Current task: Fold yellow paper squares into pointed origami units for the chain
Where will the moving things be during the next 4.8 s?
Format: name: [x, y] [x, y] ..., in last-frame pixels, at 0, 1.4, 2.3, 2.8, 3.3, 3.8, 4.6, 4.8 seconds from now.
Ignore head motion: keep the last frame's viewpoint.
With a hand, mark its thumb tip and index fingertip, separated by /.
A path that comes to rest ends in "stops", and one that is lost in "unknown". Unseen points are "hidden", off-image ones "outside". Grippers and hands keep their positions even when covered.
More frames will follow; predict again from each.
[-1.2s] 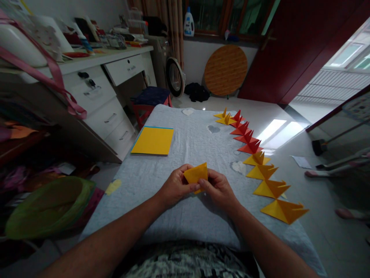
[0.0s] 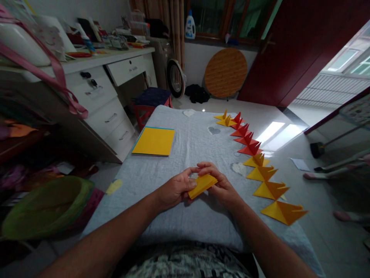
folded yellow origami paper: [202, 185] [197, 170] [198, 172] [198, 176] [197, 175] [198, 171] stops
left hand: [199, 182]/[202, 172] [194, 175]/[192, 164] [190, 177]/[198, 175] [191, 179]/[199, 177] [191, 179]/[194, 177] [193, 179]/[198, 178] [198, 180]/[198, 182] [200, 182]/[197, 186]
right hand: [204, 184]/[200, 176] [207, 177]/[203, 166] [211, 175]/[207, 176] [209, 177]/[205, 177] [207, 181]/[199, 177] [207, 182]/[201, 177] [204, 181]/[200, 181] [204, 180]/[205, 170]

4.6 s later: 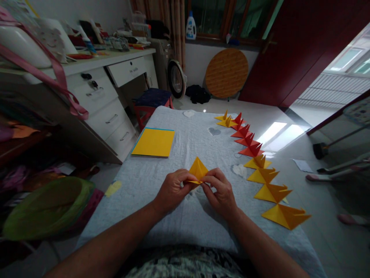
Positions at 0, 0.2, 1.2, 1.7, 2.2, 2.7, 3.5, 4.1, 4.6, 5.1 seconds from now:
folded yellow origami paper: [198, 171] [199, 172] [198, 180] [199, 189] [198, 190] [199, 189] [197, 178] [195, 172] stops
left hand: [198, 182]/[198, 185] [200, 184]/[196, 188] [202, 190]/[201, 185] [205, 194]/[203, 195] [204, 195]/[202, 197] [204, 197]/[197, 201] [202, 187]/[201, 185] [196, 180]/[191, 167] [196, 181]/[196, 180] [193, 181]/[195, 175]
right hand: [204, 183]/[199, 183] [203, 182]/[205, 172] [204, 180]/[201, 182] [202, 182]/[206, 189] [201, 185]/[204, 189] [198, 187]/[203, 190] [214, 171]/[209, 174] [207, 179]/[207, 179] stops

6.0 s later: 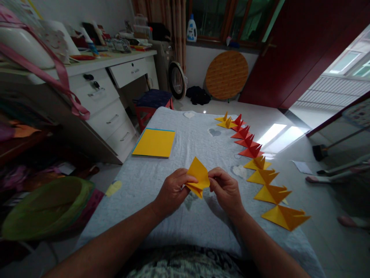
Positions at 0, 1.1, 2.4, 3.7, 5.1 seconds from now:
folded yellow origami paper: [198, 177] [196, 177] [193, 186] [199, 186] [198, 189]
left hand: [191, 184]/[198, 184] [195, 187]/[193, 186] [194, 187]/[197, 179] [193, 189]/[205, 186] [193, 190]/[203, 187]
right hand: [208, 179]/[208, 180] [207, 183]/[205, 184] [205, 193]/[197, 191] [208, 179]/[203, 181] [201, 182]/[200, 186]

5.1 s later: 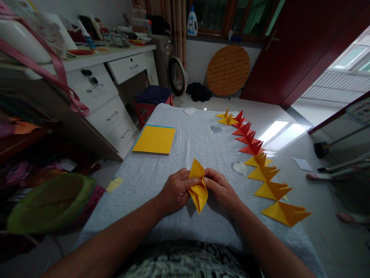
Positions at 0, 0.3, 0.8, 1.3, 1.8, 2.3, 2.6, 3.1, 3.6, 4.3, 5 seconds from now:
folded yellow origami paper: [198, 185] [197, 187] [198, 186] [194, 182] [193, 179] [194, 183] [194, 183] [194, 182] [193, 181] [193, 182] [194, 178]
left hand: [193, 186]/[203, 184] [193, 185]/[200, 181] [193, 187]/[201, 186] [193, 186]/[194, 182] [196, 186]/[192, 183] [195, 187]/[199, 186] [197, 189]/[201, 186] [198, 190]/[201, 184] [198, 191]/[200, 182] [196, 188]/[196, 174] [196, 186]/[198, 184]

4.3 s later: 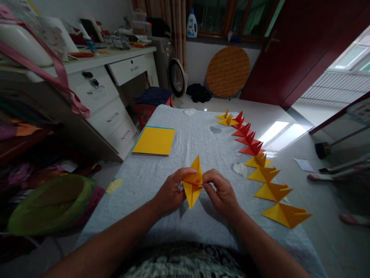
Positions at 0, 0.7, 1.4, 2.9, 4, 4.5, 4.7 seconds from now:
folded yellow origami paper: [193, 183] [194, 179] [201, 188] [198, 177] [194, 178] stops
left hand: [195, 189]/[196, 175] [195, 188]/[197, 185] [198, 193]/[201, 198] [198, 187]/[202, 187] [197, 186]/[198, 181] [197, 186]/[200, 184] [196, 185]/[198, 184]

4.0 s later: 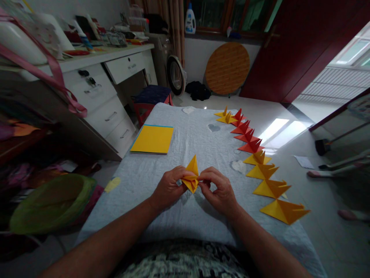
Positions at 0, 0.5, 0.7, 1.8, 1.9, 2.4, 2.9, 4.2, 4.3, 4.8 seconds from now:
left hand: [195, 183]/[196, 179] [195, 183]/[198, 181] [194, 183]/[196, 182] [195, 184]/[196, 185] [196, 185]/[196, 186] [196, 186]/[197, 185] [195, 184]/[197, 186] [195, 181]/[192, 176] [196, 182]/[193, 172] [197, 182]/[193, 183]
right hand: [201, 183]/[197, 182] [201, 183]/[196, 185] [201, 183]/[196, 184] [201, 184]/[197, 186] [201, 185]/[196, 186] [202, 186]/[196, 185] [201, 187]/[195, 188] [201, 181]/[201, 183] [202, 181]/[201, 182] [196, 183]/[199, 190]

